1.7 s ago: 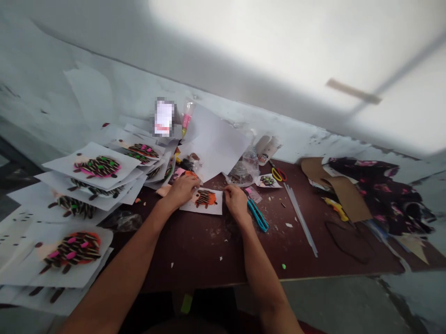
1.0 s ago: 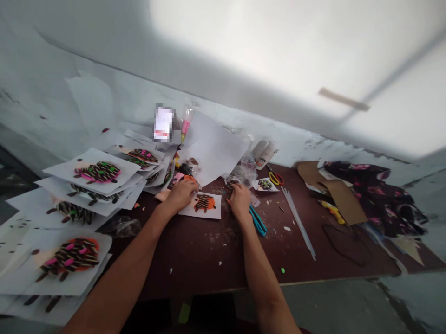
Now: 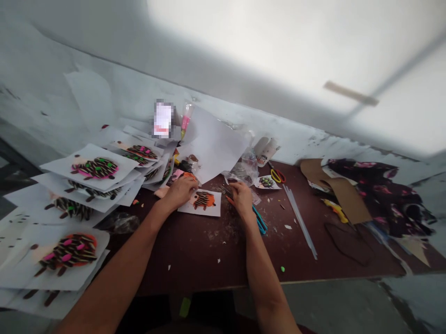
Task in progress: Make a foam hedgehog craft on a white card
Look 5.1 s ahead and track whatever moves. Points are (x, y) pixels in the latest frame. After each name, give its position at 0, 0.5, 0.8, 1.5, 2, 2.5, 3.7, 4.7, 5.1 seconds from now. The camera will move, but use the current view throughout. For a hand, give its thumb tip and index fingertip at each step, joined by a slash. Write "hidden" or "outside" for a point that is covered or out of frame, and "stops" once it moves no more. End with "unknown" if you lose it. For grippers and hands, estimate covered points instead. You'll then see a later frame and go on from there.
short brown twig: (229, 186) (220, 192) (217, 194) (218, 194) (215, 192) (212, 196) (210, 197) hidden hidden
right hand: (231, 187)/(226, 185) (221, 191)/(219, 193) (219, 194)/(216, 195) (221, 194)/(218, 191) (220, 193)/(214, 192) (218, 196)/(213, 197) (213, 195)/(209, 196) (224, 192)/(221, 194) (229, 192)/(227, 191)

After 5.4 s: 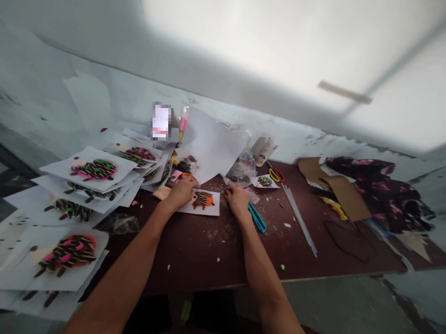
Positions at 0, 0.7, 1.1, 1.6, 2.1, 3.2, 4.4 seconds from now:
short brown twig: hidden (226, 187) (222, 189) (214, 190) (210, 197) (209, 198) hidden
left hand: (190, 189)/(200, 187) (190, 189)/(199, 188) (190, 188)/(199, 188) (190, 188)/(199, 188) (190, 188)/(199, 188) (190, 188)/(199, 188) (194, 194)/(207, 195)
right hand: (227, 190)/(225, 191) (229, 188)/(223, 185) (224, 189)/(219, 186) (218, 193)/(213, 190) (215, 197)/(209, 198) (214, 198)/(208, 199) (208, 198)/(202, 193)

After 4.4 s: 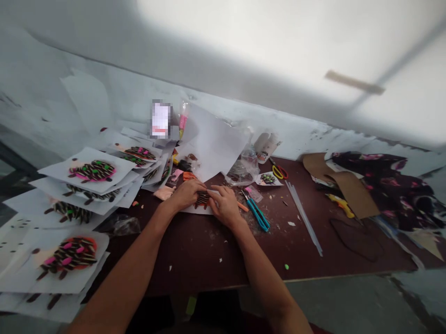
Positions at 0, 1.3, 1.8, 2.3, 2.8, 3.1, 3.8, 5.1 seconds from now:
right hand: (209, 198)/(204, 192) (204, 201)/(202, 193) (208, 198)/(205, 192) (221, 192)/(218, 194) (212, 196)/(211, 197) (211, 195)/(210, 198) (217, 192)/(214, 194) (215, 195)/(215, 196)

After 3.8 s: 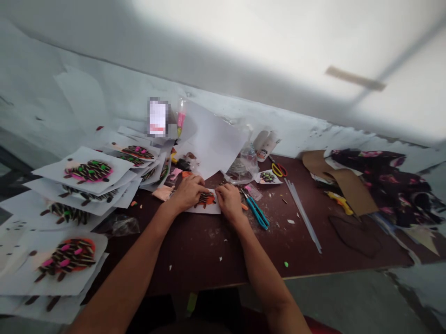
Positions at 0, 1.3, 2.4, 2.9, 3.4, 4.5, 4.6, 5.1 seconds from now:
left hand: (200, 190)/(210, 192) (200, 191)/(209, 193) (200, 192)/(212, 192) (200, 192)/(212, 193) (195, 187)/(206, 186) (194, 190)/(207, 190) (194, 190)/(206, 190) (190, 185)/(201, 185)

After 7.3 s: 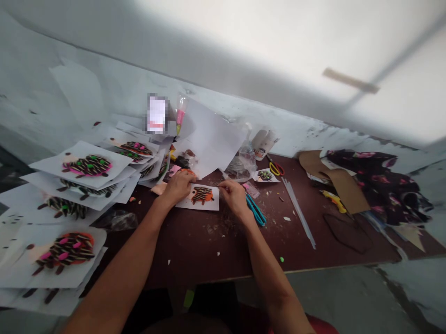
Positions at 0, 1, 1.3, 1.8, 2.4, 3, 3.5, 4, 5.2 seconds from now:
short brown twig: (217, 187) (210, 193) (210, 193) (210, 193) (210, 193) (210, 193) hidden hidden hidden
short brown twig: hidden hidden hidden hidden hidden (222, 186) (212, 195) stops
right hand: (221, 187)/(217, 187) (214, 192)/(210, 194) (213, 192)/(211, 197) (224, 189)/(219, 189) (226, 183)/(225, 184) (224, 187)/(220, 187) (215, 194)/(211, 196) (213, 193)/(209, 196) (223, 189)/(220, 191)

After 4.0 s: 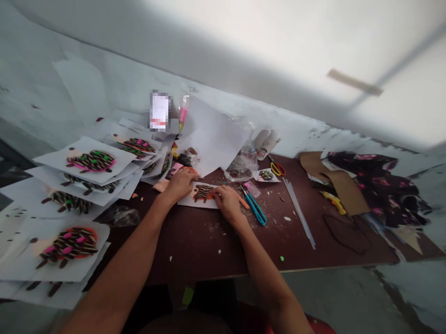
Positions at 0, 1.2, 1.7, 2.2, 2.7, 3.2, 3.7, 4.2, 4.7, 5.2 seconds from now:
short brown twig: hidden hidden (230, 186) (230, 184) (216, 192) (213, 194) (213, 194) hidden hidden hidden
right hand: (214, 192)/(211, 194) (225, 188)/(221, 190) (232, 188)/(232, 189) (232, 186)/(229, 186) (219, 194)/(216, 196) (218, 195)/(213, 196) (217, 193)/(213, 198) (227, 191)/(224, 191) (229, 187)/(226, 187) (229, 186)/(227, 186)

